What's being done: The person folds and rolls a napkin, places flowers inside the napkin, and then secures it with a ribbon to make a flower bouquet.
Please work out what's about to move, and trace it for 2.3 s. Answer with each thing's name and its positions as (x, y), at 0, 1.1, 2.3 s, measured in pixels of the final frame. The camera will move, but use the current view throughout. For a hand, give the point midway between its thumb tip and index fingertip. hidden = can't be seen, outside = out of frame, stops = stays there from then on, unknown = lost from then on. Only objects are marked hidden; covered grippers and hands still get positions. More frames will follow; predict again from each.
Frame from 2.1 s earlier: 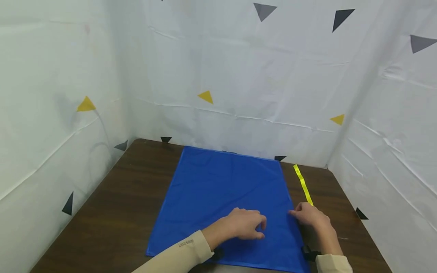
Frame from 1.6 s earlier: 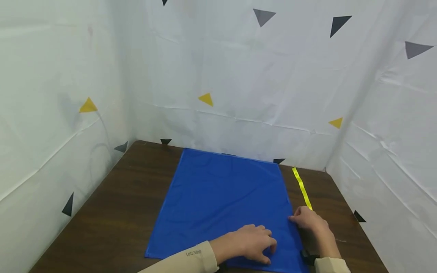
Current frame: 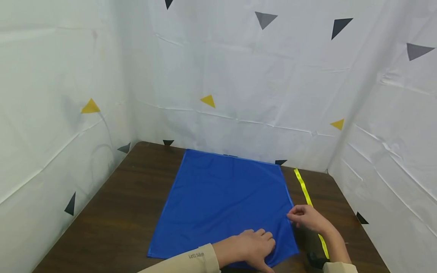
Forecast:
left hand: (272, 257) (266, 250) (251, 220)
right hand: (287, 214) (280, 213) (269, 194)

